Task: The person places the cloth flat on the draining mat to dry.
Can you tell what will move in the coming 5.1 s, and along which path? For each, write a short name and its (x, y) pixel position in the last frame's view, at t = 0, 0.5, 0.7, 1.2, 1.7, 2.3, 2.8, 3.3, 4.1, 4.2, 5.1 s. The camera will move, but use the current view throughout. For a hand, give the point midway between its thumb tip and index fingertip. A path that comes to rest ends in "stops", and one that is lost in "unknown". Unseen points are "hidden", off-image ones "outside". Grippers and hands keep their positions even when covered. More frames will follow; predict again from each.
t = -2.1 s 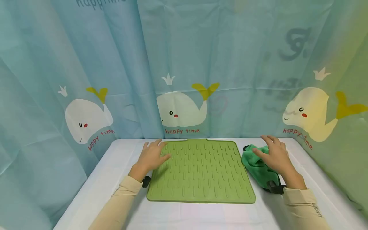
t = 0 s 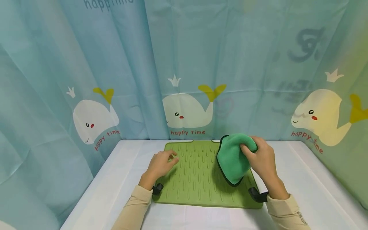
green cloth with black trim: (235, 158) (217, 160) (212, 159) (205, 164) (202, 165) (206, 164) (205, 164) (206, 161) (210, 157) (211, 161) (210, 168)
left hand: (178, 157) (181, 158) (182, 159) (183, 159) (188, 171) (202, 187) (204, 189) (195, 179) (174, 162) (172, 162) (174, 171)
right hand: (245, 142) (227, 144) (221, 143) (211, 148) (204, 160) (222, 165) (219, 171) (225, 165) (238, 153) (238, 154) (242, 159)

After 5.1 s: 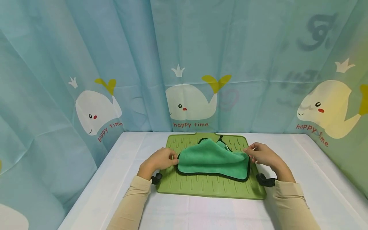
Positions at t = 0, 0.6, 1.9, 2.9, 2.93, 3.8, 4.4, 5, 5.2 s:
left hand: (177, 164) (177, 165) (174, 173) (176, 166) (176, 166) (186, 158) (184, 158) (181, 158) (181, 158)
right hand: (246, 152) (248, 165) (250, 173) (252, 170) (252, 170) (246, 164) (247, 164) (251, 164) (251, 163)

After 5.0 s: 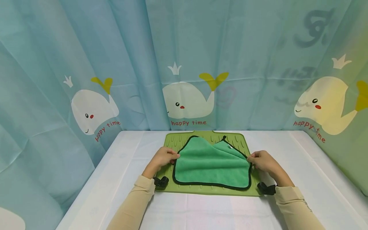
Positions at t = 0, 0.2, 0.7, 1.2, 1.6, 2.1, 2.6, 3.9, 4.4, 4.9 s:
left hand: (179, 157) (179, 156) (179, 155) (179, 155) (178, 155) (182, 144) (190, 137) (181, 139) (184, 139) (181, 135)
right hand: (249, 161) (249, 161) (244, 159) (246, 159) (247, 159) (243, 148) (234, 143) (240, 145) (237, 139) (239, 140)

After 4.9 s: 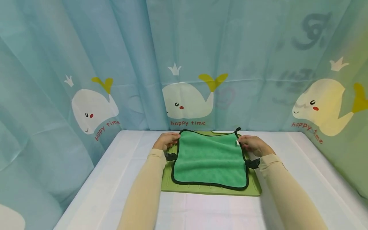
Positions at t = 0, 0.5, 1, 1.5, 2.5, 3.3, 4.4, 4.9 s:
left hand: (180, 135) (179, 135) (178, 136) (178, 136) (174, 136) (170, 147) (177, 168) (176, 170)
right hand: (238, 141) (239, 140) (237, 140) (238, 140) (248, 139) (253, 153) (240, 176) (244, 175)

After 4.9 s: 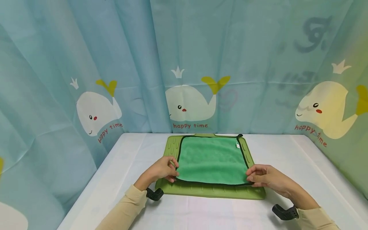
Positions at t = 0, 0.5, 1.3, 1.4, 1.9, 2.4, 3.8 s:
left hand: (179, 172) (178, 176) (188, 189) (188, 191) (186, 187) (184, 186) (186, 181)
right hand: (248, 178) (247, 178) (241, 194) (242, 198) (244, 192) stops

